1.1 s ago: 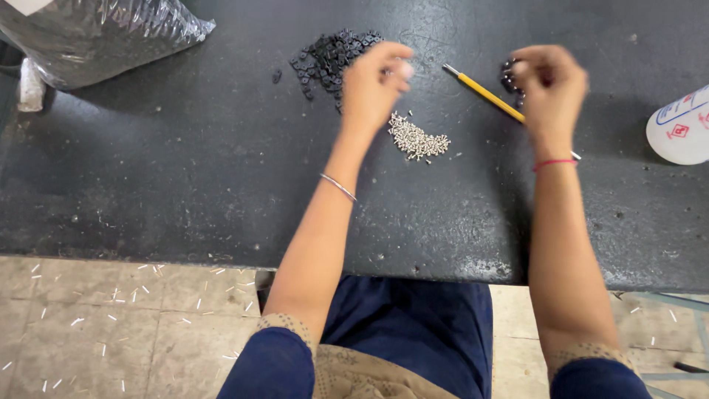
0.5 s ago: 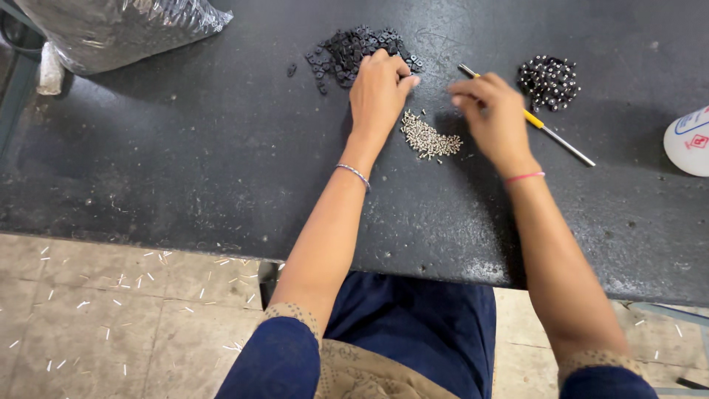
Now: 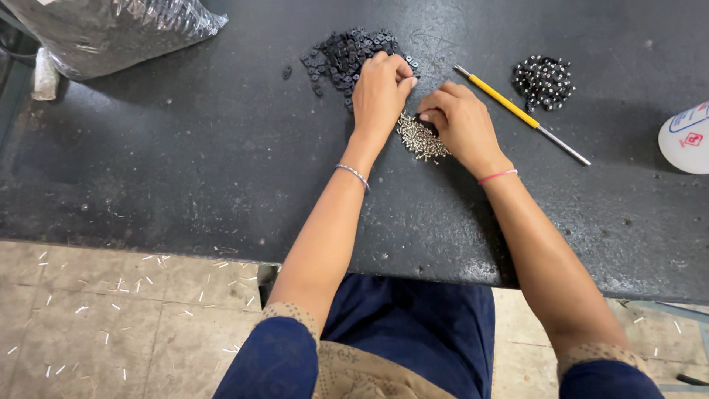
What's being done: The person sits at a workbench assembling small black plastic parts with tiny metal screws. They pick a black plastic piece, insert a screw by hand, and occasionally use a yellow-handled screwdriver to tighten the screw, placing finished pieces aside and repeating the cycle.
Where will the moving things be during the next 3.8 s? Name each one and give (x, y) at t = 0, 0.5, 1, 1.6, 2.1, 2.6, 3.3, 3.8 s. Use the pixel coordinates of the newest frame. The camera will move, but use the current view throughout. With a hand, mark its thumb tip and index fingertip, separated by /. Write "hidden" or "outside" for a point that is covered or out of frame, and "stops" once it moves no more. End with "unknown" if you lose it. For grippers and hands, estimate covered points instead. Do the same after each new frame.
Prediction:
small black plastic piece: hidden (437, 73) (444, 80) (457, 80) (464, 84) (468, 89) (472, 88) hidden
left hand: (415, 80)/(405, 77) (430, 77)/(431, 70) (439, 79)/(440, 75) (452, 86)/(453, 78) (456, 89)/(458, 81) (460, 92)/(462, 84) (468, 91)/(470, 82) (412, 45)/(415, 40)
right hand: (424, 115)/(424, 110) (465, 85)/(466, 77) (462, 83)/(462, 77) (466, 81)/(469, 79) (469, 87)/(473, 78) (469, 90)/(478, 83) (475, 79)/(484, 81) (451, 92)/(451, 73)

